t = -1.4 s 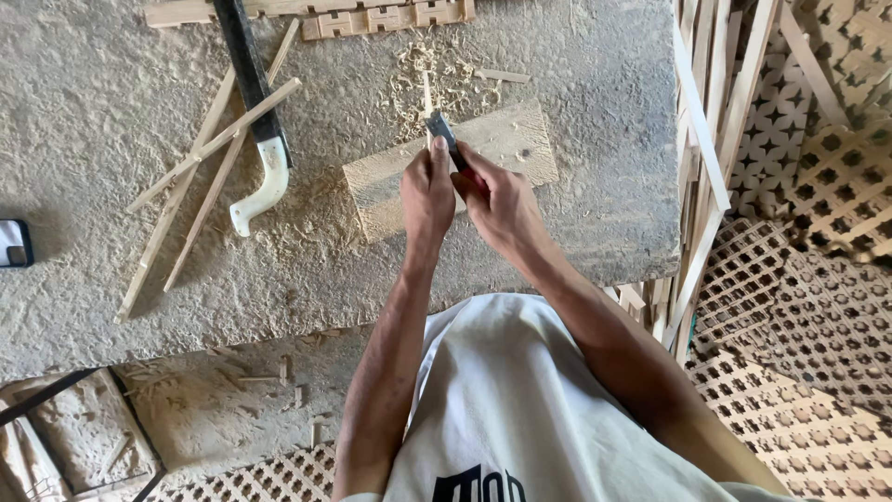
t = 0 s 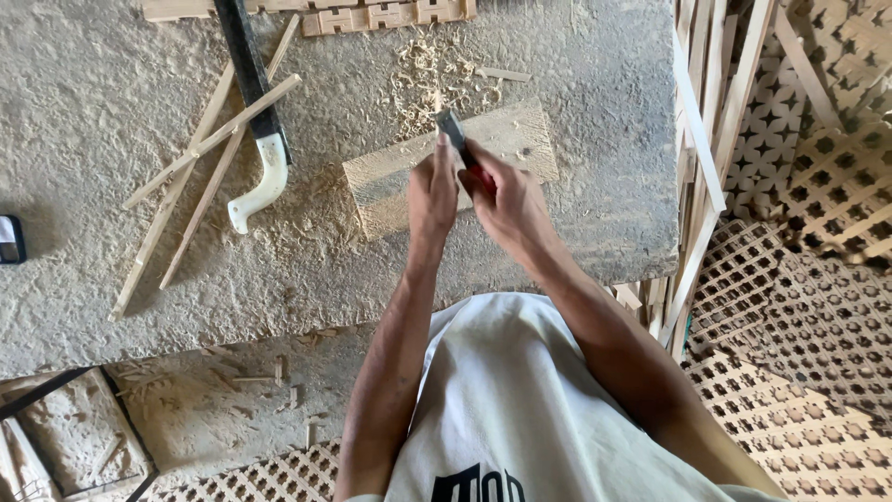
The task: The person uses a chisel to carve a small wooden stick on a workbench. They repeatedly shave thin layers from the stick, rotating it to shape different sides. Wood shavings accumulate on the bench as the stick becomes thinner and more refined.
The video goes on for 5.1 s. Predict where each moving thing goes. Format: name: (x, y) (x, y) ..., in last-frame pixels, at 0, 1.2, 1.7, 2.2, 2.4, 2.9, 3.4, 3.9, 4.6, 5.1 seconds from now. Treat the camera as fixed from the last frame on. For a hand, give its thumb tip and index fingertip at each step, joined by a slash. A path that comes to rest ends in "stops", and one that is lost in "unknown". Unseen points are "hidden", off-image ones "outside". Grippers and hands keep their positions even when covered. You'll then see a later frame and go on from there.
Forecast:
left hand: (441, 140)/(455, 180) (439, 143)/(454, 177) (447, 150)/(457, 177) (454, 153)/(456, 186) (452, 149)/(455, 190) (447, 152)/(459, 176) (454, 153)/(450, 189) (443, 155)/(461, 196) (450, 151)/(459, 189) (448, 149)/(459, 190)

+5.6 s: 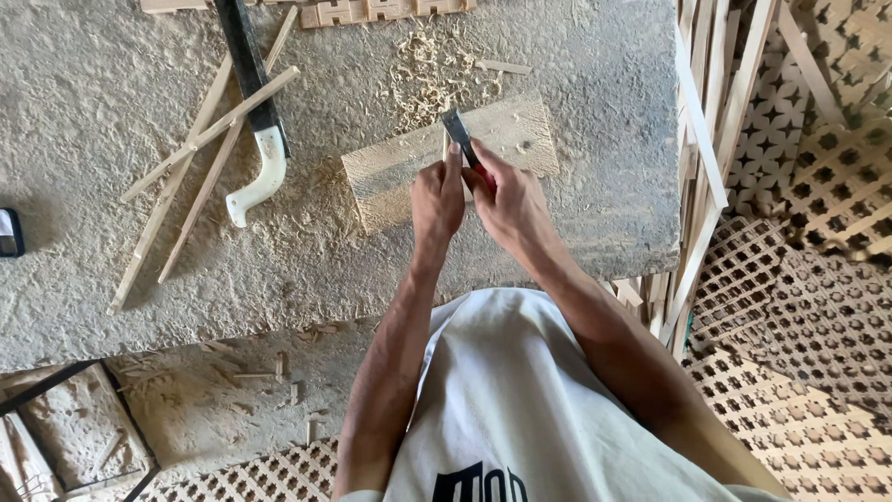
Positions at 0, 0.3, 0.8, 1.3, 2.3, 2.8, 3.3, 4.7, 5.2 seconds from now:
red-handled chisel: (471, 158) (480, 138) (494, 182) (477, 188) (467, 170) (467, 177) (468, 169) (460, 165) (459, 167)
short thin wooden stick: (446, 151) (451, 151) (443, 140) (447, 138) (438, 143) (439, 141) (439, 146) (427, 135) (437, 138)
left hand: (456, 149)/(462, 192) (459, 153)/(462, 200) (441, 147)/(463, 169) (448, 151)/(472, 151) (445, 145)/(457, 191) (448, 148)/(460, 175) (453, 149)/(455, 195) (433, 137)/(445, 183) (446, 137)/(460, 170)
right hand: (467, 176)/(471, 143) (479, 160)/(479, 124) (491, 202)/(492, 167) (472, 204)/(474, 174) (468, 191)/(471, 158) (465, 196)/(465, 168) (467, 187)/(469, 154) (459, 183)/(459, 146) (454, 186)/(455, 153)

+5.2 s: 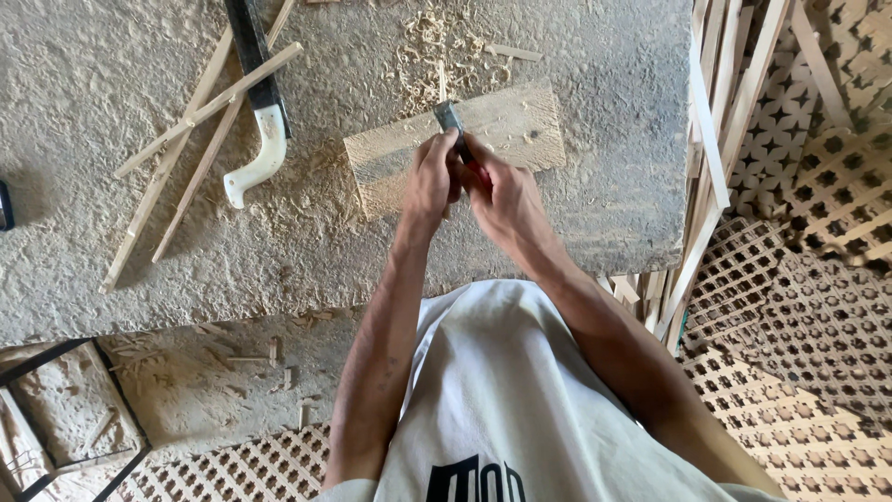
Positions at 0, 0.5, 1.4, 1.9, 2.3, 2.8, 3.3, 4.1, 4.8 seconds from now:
red-handled chisel: (466, 153) (469, 149) (475, 143) (473, 152) (472, 148) (499, 143) (484, 106) (489, 133) (579, 204)
short thin wooden stick: (443, 123) (456, 136) (451, 131) (451, 140) (445, 144) (441, 140) (455, 159) (450, 181) (406, 175)
left hand: (453, 122)/(466, 157) (452, 138)/(472, 181) (456, 135)/(471, 178) (455, 131)/(458, 171) (454, 132)/(455, 178) (439, 145)/(452, 184) (452, 174)/(460, 215) (446, 198)/(461, 229) (409, 181)/(409, 166)
right hand: (460, 173)/(462, 139) (469, 170)/(469, 134) (473, 164)/(474, 128) (480, 173)/(474, 141) (477, 167)/(471, 130) (475, 154)/(495, 125) (455, 107)/(467, 93) (459, 134)/(474, 118) (556, 202)/(560, 188)

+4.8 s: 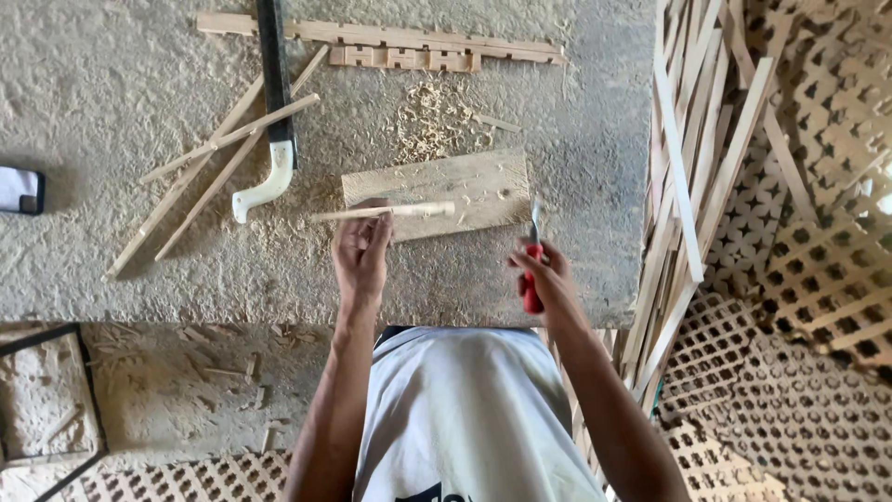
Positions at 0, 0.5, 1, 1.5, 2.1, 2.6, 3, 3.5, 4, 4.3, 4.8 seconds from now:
red-handled chisel: (534, 257) (530, 264) (519, 245) (502, 186) (485, 173) (483, 170) (471, 163) (471, 155) (469, 156) (469, 142) (483, 174)
short thin wooden stick: (382, 212) (403, 199) (451, 177) (454, 174) (455, 171) (456, 168) (453, 168) (455, 167) (453, 162) (453, 155) (454, 171)
left hand: (384, 217)/(386, 205) (408, 201)/(397, 194) (455, 193)/(453, 185) (461, 184)/(456, 168) (461, 183)/(455, 171) (462, 180)/(454, 170) (460, 183)/(454, 172) (459, 176)/(456, 168) stops
right hand: (513, 252)/(520, 241) (511, 265)/(511, 250) (508, 252)/(515, 224) (503, 201)/(504, 172) (495, 202)/(488, 168) (493, 186)/(483, 167) (478, 184)/(473, 161) (473, 173)/(470, 153) (474, 174)/(473, 151) (464, 167)/(463, 136) (496, 195)/(486, 166)

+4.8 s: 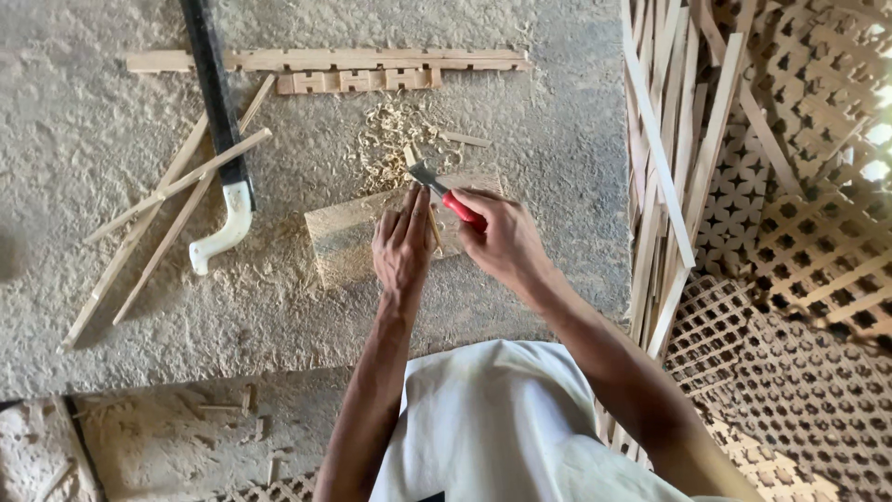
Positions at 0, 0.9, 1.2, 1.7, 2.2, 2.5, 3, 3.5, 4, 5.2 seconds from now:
red-handled chisel: (453, 204) (436, 186) (436, 187) (442, 194) (435, 181) (443, 199) (438, 188) (449, 202) (435, 191) (429, 206)
right hand: (470, 226)/(456, 195) (448, 206)/(437, 188) (452, 209)/(440, 189) (458, 217)/(448, 199) (448, 204)/(438, 187) (459, 222)/(449, 207) (452, 212)/(440, 194) (464, 224)/(450, 202) (445, 216)/(438, 197) (446, 226)/(433, 205)

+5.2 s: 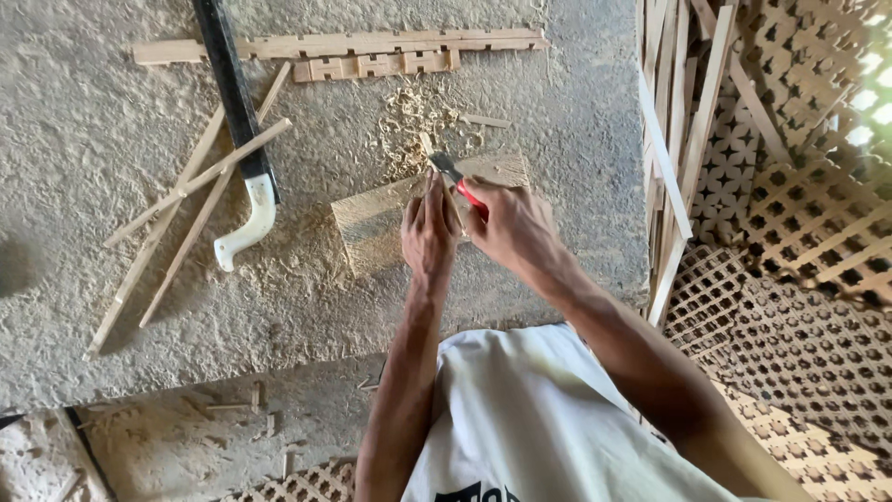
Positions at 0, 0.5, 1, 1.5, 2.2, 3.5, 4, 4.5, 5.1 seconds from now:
red-handled chisel: (464, 190) (454, 180) (453, 178) (450, 176) (474, 203) (480, 211) (484, 194) (457, 187) (462, 188)
short thin wooden stick: (442, 185) (436, 184) (437, 180) (435, 180) (437, 188) (438, 180) (427, 182) stops
left hand: (449, 191)/(441, 178) (449, 190)/(437, 179) (449, 188)/(436, 179) (446, 191)/(436, 182) (441, 196)/(434, 182) (437, 188)/(439, 166) (429, 185)/(428, 163) (429, 185)/(425, 169) (434, 179)/(410, 159)
right hand: (482, 208)/(466, 188) (462, 206)/(455, 184) (465, 200)/(453, 179) (463, 200)/(452, 178) (484, 232)/(479, 203) (490, 245)/(485, 196) (489, 227)/(491, 189) (468, 210)/(457, 177) (471, 209)/(463, 177)

